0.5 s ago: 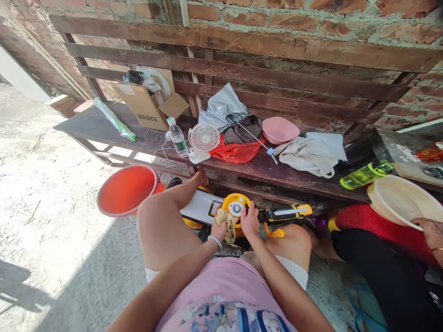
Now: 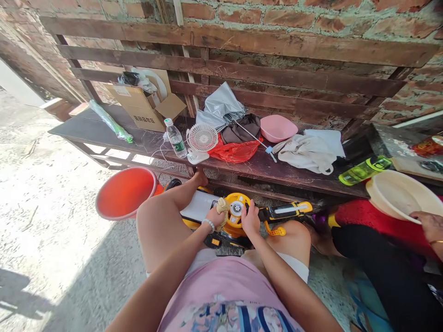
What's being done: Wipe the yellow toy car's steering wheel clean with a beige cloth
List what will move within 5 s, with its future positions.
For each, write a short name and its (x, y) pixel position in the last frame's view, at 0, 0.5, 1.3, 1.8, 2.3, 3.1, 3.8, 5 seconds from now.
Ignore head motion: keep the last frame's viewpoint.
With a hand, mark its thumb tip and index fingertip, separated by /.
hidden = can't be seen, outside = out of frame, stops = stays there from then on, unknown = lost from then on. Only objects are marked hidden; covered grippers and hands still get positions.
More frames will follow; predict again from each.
beige cloth: (215, 217) (204, 209) (226, 218) (241, 227) (233, 223) (247, 207) (236, 211) (234, 215)
right hand: (244, 207)/(251, 199) (240, 211)/(251, 199) (232, 229)/(226, 211) (246, 237)/(237, 223) (233, 238)/(226, 220) (247, 216)/(243, 203) (237, 215)/(233, 203) (233, 232)/(232, 228)

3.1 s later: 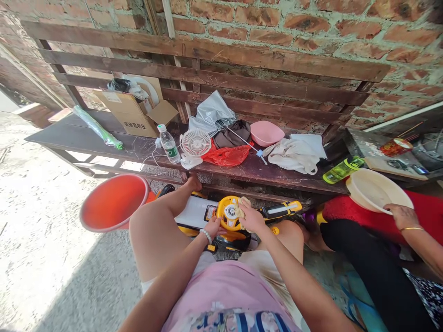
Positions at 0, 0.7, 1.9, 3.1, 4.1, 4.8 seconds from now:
beige cloth: (242, 208) (231, 213) (230, 218) (246, 235) hidden (228, 196)
right hand: (242, 218)/(237, 205) (232, 217)/(228, 205) (229, 234)/(227, 230) (245, 223)/(243, 223) unknown

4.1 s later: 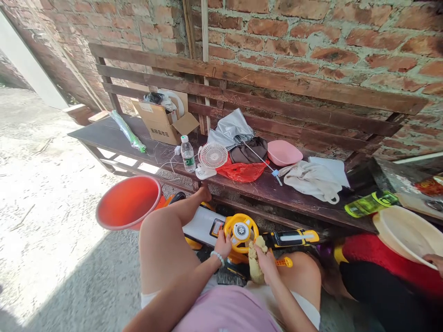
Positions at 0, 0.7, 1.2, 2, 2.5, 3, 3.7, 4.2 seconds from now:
beige cloth: hidden (238, 213) (251, 219) (256, 247) (254, 251) (246, 213) (254, 251) (247, 231)

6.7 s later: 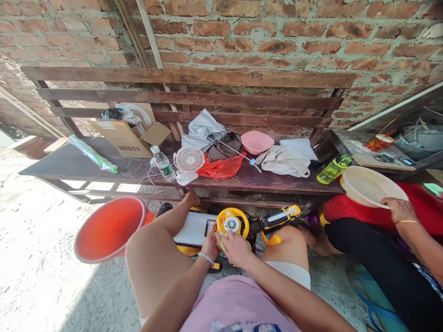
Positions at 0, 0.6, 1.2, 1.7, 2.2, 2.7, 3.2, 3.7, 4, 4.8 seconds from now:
beige cloth: (223, 241) (238, 236) (238, 211) (233, 219) (235, 225) (237, 226) (236, 224) (234, 225) (247, 241) (245, 244)
left hand: (213, 229)/(223, 229) (223, 230)/(224, 232) stops
right hand: (226, 247)/(223, 238) (243, 243)/(236, 228) (238, 217)/(236, 209) (234, 219)/(230, 211) (233, 220)/(231, 210) (234, 221)/(235, 217) (234, 220)/(232, 210) (232, 220)/(233, 214) (241, 235)/(240, 226) (246, 250)/(242, 238)

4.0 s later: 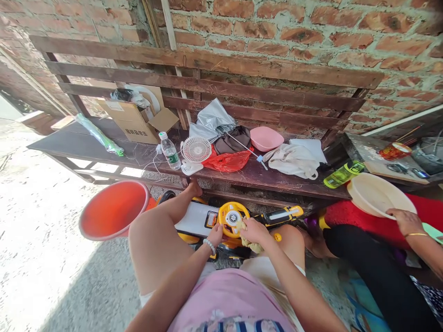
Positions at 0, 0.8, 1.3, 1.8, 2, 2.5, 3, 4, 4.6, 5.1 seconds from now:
beige cloth: (246, 236) (244, 239) (239, 245) (236, 205) (242, 210) (242, 243) (236, 203) (233, 213) (222, 224) (216, 215)
left hand: (224, 222)/(226, 226) (222, 222)/(226, 226) (224, 221)/(225, 226) (223, 223)/(225, 226) (221, 223)/(225, 226) (221, 220)/(223, 225) (222, 220)/(224, 225) (221, 219)/(225, 224) (218, 221)/(225, 222) (210, 221)/(222, 222)
right hand: (241, 229)/(240, 221) (245, 245)/(242, 233) (240, 243)/(236, 234) (240, 212)/(233, 204) (243, 217)/(238, 210) (240, 244)/(237, 241) (238, 208)/(234, 198) (235, 218)/(236, 207) (227, 231)/(225, 229) (218, 219)/(216, 212)

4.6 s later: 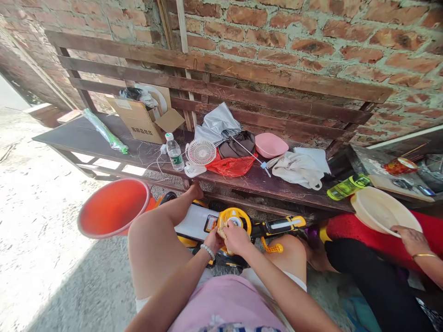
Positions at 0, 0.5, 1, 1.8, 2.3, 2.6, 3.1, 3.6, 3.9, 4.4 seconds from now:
beige cloth: (224, 230) (217, 220) (236, 247) (227, 226) (236, 233) (226, 239) (237, 216) (216, 219) (234, 208) (235, 243)
right hand: (228, 237)/(226, 235) (219, 224)/(218, 217) (241, 254)/(236, 252) (227, 221)/(228, 218) (237, 238)/(239, 233) (227, 249)/(225, 239) (238, 220)/(239, 214) (216, 220)/(218, 218) (234, 207)/(238, 208) (232, 249)/(233, 235)

